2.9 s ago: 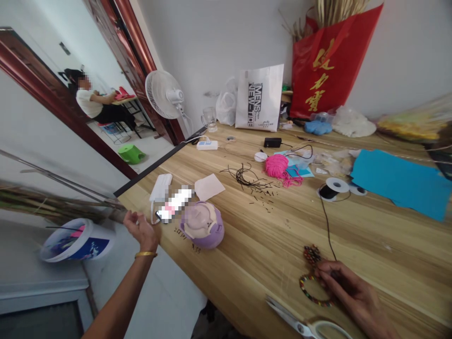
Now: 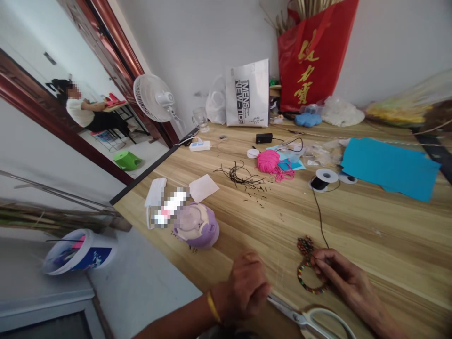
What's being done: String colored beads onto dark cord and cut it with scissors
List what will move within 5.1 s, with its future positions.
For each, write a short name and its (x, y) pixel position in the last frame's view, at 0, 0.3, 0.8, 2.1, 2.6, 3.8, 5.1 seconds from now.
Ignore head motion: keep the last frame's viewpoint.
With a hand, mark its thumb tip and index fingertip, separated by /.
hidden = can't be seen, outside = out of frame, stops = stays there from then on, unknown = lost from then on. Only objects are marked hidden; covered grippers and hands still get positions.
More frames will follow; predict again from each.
left hand: (269, 288)/(270, 297) (302, 245)/(306, 242) (308, 259)/(308, 250) (313, 268)/(309, 264) (312, 269)/(310, 265) (312, 271)/(309, 267) (319, 271)/(313, 262)

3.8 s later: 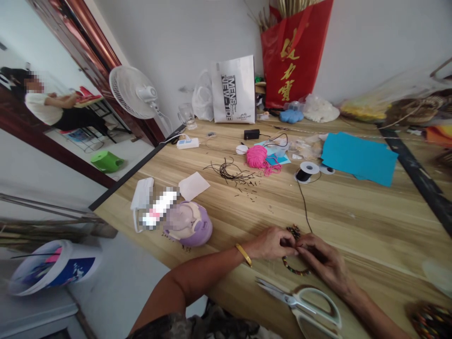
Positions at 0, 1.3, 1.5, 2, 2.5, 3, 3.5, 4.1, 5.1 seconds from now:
strand of multicolored beads: (292, 267) (292, 267) (292, 267) (291, 267) (290, 266) (288, 268) (288, 267) (287, 268) (284, 259)
left hand: (299, 256)/(296, 253) (305, 255)/(299, 247) (302, 252)/(299, 249) (298, 246)/(293, 245) (301, 247)/(294, 246) (300, 249)/(294, 247) (300, 249)/(294, 247) (301, 248)/(294, 247) (293, 238)/(286, 238)
right hand: (299, 250)/(297, 251) (298, 253)/(294, 251) (297, 254)/(293, 253) (294, 254)/(292, 250) (295, 255)/(290, 252) (292, 256)/(290, 255) (293, 257)/(290, 260) (293, 260)/(289, 261) (291, 274)/(292, 268)

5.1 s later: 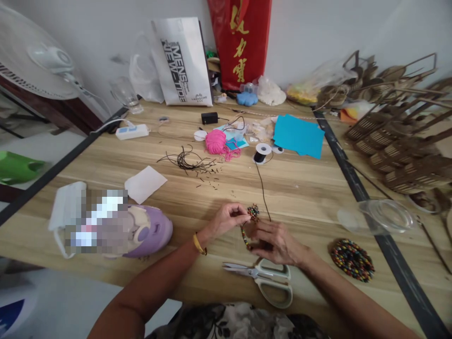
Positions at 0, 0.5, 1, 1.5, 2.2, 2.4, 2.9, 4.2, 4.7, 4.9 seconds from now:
strand of multicolored beads: (246, 240) (249, 236) (252, 233) (256, 228) (257, 228) (257, 228) (259, 240) (260, 247) (259, 247) (257, 243)
right hand: (252, 251)/(254, 245) (261, 242)/(263, 248) (254, 233)/(254, 229) (249, 232)/(251, 227) (249, 232)/(249, 227) (250, 233)/(250, 228) (252, 227)/(253, 230) (251, 237)/(253, 237) (251, 237)/(252, 234) (250, 229)/(253, 225)

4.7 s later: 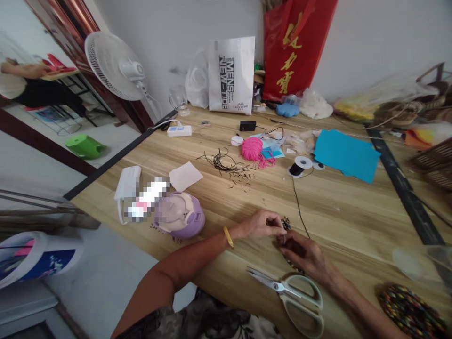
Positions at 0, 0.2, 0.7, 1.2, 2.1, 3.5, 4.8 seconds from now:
right hand: (280, 248)/(281, 246) (282, 240)/(283, 237) (280, 240)/(282, 238) stops

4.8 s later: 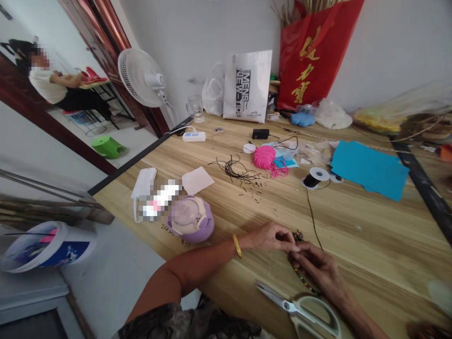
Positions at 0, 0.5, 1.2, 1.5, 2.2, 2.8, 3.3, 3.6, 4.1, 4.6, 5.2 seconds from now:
right hand: (294, 255)/(292, 255) (294, 255)/(292, 257) (295, 257)/(292, 260) (295, 256)/(293, 258) (296, 258)/(304, 265) (299, 257)/(308, 270) (299, 255)/(310, 268) (297, 259)/(308, 269) (300, 253)/(301, 262) (301, 253)/(304, 266) (293, 261)/(295, 259)

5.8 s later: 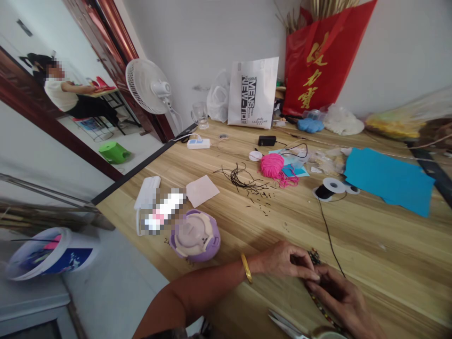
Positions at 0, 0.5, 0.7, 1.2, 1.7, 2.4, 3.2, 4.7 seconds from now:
strand of multicolored beads: (321, 310) (322, 310) (322, 309) (328, 303) (336, 300) (347, 307) (351, 308) (346, 305)
left hand: (323, 284)/(316, 279) (320, 282)/(314, 277) (320, 280)/(314, 275) (319, 270)/(311, 273) (309, 247)/(308, 249) (325, 280)/(332, 251) (325, 279)/(340, 275) (315, 264)/(332, 265)
right hand: (308, 284)/(308, 283) (312, 283)/(308, 283) (312, 281)/(307, 279) (319, 278)/(314, 277) (330, 276)/(326, 274) (352, 273)/(345, 269) (357, 274)/(345, 271) (347, 278)/(338, 270)

